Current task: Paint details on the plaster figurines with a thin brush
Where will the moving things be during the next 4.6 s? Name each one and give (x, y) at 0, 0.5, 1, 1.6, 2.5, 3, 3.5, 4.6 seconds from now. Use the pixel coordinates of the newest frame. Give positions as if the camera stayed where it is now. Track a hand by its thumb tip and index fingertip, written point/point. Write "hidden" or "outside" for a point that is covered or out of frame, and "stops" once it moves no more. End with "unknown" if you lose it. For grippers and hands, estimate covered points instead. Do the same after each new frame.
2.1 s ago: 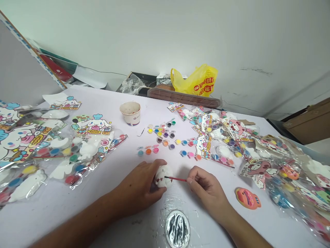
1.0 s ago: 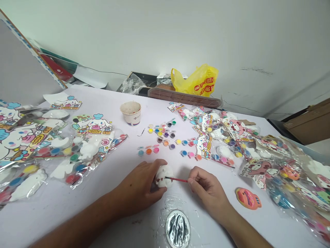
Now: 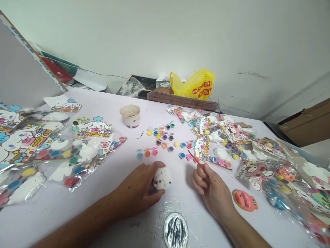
thin red paintbrush: (197, 162) (185, 171) (177, 162) (173, 151) (168, 148) (168, 146) (168, 146) (183, 177)
right hand: (202, 161)/(206, 182) (189, 173)/(180, 175) (182, 163)/(183, 166) (178, 152)/(183, 161) (170, 149)/(171, 151) (168, 148)/(168, 150) (171, 146)/(170, 151) (191, 172)/(190, 178)

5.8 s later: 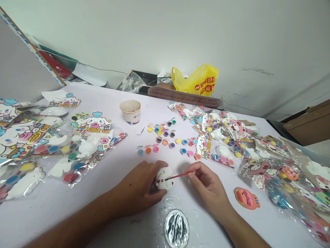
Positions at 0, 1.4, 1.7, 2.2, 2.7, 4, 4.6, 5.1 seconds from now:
right hand: (189, 171)/(188, 176) (189, 171)/(188, 177) (189, 172)/(189, 177) (189, 172)/(188, 178) (188, 171)/(187, 177) (194, 168)/(195, 179) (193, 170)/(195, 180) (189, 172)/(191, 181)

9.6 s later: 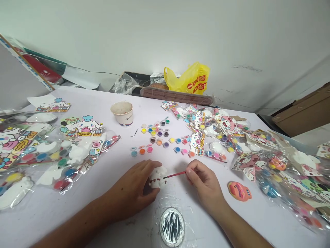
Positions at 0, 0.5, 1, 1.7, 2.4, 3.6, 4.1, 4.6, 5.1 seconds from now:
thin red paintbrush: (178, 174) (176, 176) (174, 176) (174, 176) (174, 176) (176, 174) (165, 143) (160, 141) (170, 145)
right hand: (187, 168)/(189, 178) (183, 169)/(188, 180) (181, 171)/(185, 182) (181, 170)/(186, 181) (181, 171)/(186, 180) (184, 168)/(187, 177) (171, 143)/(174, 150) (163, 139)/(166, 146) (177, 143)/(180, 153)

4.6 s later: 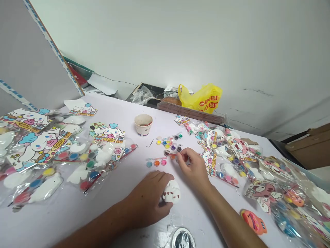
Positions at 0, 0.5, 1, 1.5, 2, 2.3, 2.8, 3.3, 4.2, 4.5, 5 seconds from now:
thin red paintbrush: (176, 156) (187, 162) (192, 194) (190, 195) (189, 195) (190, 196) (189, 195) (189, 195) (190, 195) (190, 196) (189, 198)
right hand: (179, 154)/(181, 161) (194, 161)/(196, 171) (203, 191)/(204, 201) (200, 192)/(200, 200) (199, 193)/(200, 201) (200, 193)/(200, 201) (199, 193)/(200, 202) (199, 194)/(199, 202) (200, 194)/(200, 203) stops

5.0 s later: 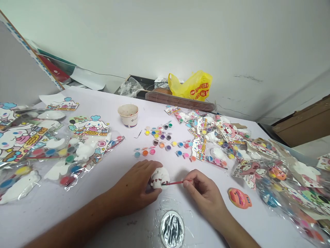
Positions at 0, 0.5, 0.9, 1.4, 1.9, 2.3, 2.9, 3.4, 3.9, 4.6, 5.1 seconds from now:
thin red paintbrush: (176, 183) (176, 183) (176, 183) (177, 182) (178, 180) (178, 181) (176, 183) (176, 184) (176, 184) (181, 180) (183, 179)
right hand: (185, 179)/(187, 189) (184, 180)/(187, 189) (184, 180)/(187, 188) (184, 179)/(186, 187) (186, 178)/(188, 186) (186, 178)/(188, 186) (184, 181)/(188, 190) (184, 181)/(189, 192) (184, 181)/(188, 192) (191, 176)/(192, 187) (191, 176)/(194, 186)

